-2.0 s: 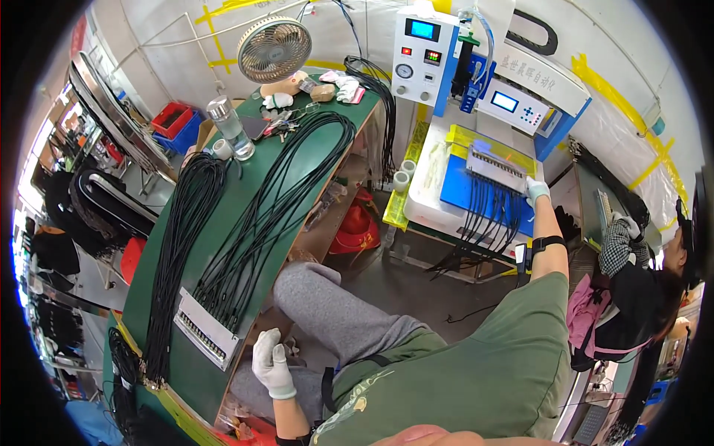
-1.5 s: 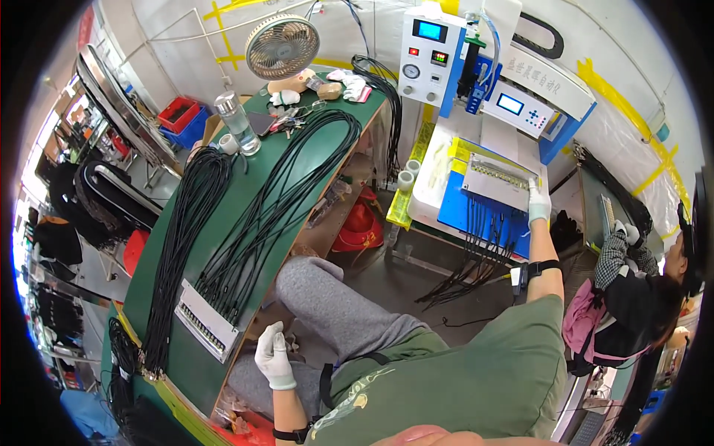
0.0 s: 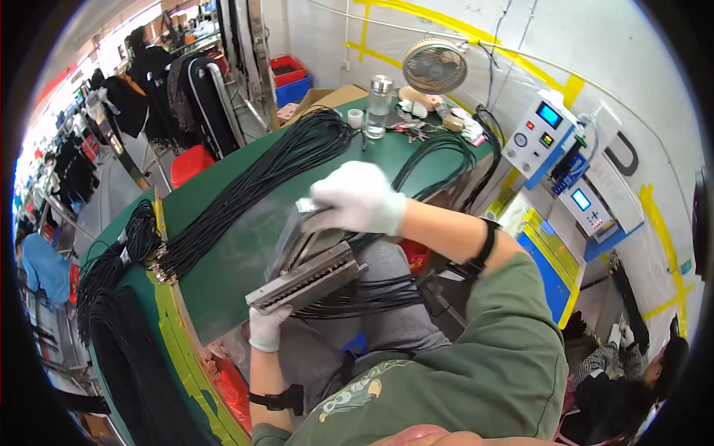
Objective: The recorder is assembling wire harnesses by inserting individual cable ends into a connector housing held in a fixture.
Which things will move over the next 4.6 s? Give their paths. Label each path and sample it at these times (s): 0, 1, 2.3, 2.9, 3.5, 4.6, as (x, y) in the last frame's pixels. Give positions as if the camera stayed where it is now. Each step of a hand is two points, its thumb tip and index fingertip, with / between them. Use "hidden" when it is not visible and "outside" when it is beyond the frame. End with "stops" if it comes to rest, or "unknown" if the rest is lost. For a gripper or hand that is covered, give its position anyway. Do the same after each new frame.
metal clamp fixture: (306, 281) (271, 244) (247, 248) (291, 247) (298, 243) (292, 254)
metal clamp fixture: (299, 236) (561, 256) (554, 239) stops
bundle of black cords: (363, 299) (354, 285) (341, 290) (362, 281) (345, 278) (340, 269)
bundle of black cords: (418, 173) (539, 292) (532, 283) stops
left hand: (286, 303)/(279, 282) (255, 256)/(257, 246) (240, 259)/(244, 252) (280, 281)/(255, 256) (294, 275)/(263, 267) (268, 297)/(235, 271)
right hand: (313, 221)/(327, 198) (577, 266)/(572, 281) (539, 326)/(551, 312) (525, 226)/(523, 226) (331, 215)/(345, 220) (367, 267)/(355, 260)

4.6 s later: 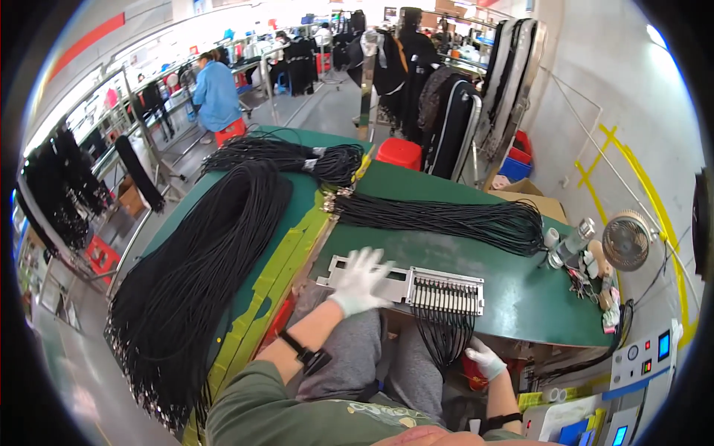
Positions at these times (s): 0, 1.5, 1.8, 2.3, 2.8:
metal clamp fixture: (430, 291) (409, 286) (409, 286) (403, 291) (402, 293)
bundle of black cords: (444, 332) (435, 350) (428, 268) hidden hidden
left hand: (386, 299)/(386, 261) (443, 315)/(455, 324) (318, 199)/(335, 207) (350, 268)/(348, 262) (315, 279)/(310, 275)
right hand: (463, 349)/(459, 337) (439, 383)/(441, 371) (531, 306)/(532, 296) (440, 288)/(447, 256) (430, 293)/(433, 268)

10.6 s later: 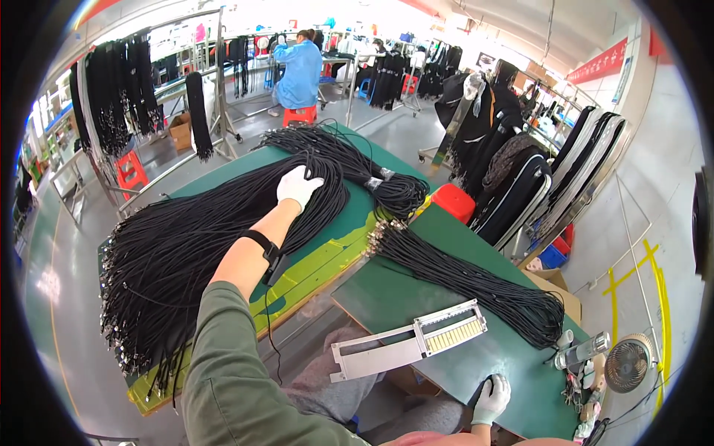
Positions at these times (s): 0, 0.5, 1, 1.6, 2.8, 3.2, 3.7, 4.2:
looped bundle of black cords: hidden hidden hidden hidden (282, 200) (282, 197) (227, 209) (233, 261)
left hand: (318, 177)/(308, 173) (306, 169)/(307, 166) (305, 171)/(308, 169) (306, 171)/(310, 170) (313, 170)/(304, 172) (311, 171)/(304, 171) (249, 127)/(249, 132) (350, 308)/(343, 293)
right hand: (489, 382)/(494, 376) (489, 381)/(495, 375) (490, 381)/(495, 375) (490, 382)/(496, 376) (490, 380)/(496, 375) (490, 381)/(495, 375) (504, 368)/(506, 364) (334, 254)/(323, 264)

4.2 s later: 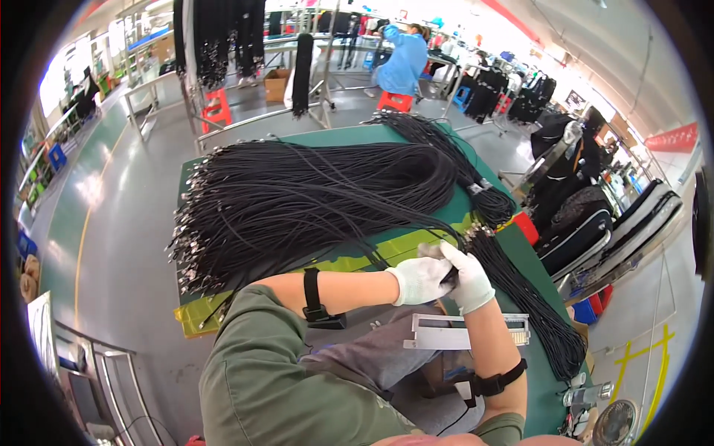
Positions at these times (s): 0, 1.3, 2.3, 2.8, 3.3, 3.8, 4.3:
looped bundle of black cords: (357, 217) (410, 272) outside outside outside outside hidden
left hand: (449, 286)/(445, 272) (304, 103)/(311, 98) (529, 381)/(552, 369) (533, 394)/(551, 385) (531, 383)/(546, 385) (531, 376)/(548, 368) unknown
right hand: (455, 237)/(438, 243) (526, 374)/(514, 375) outside outside outside outside outside

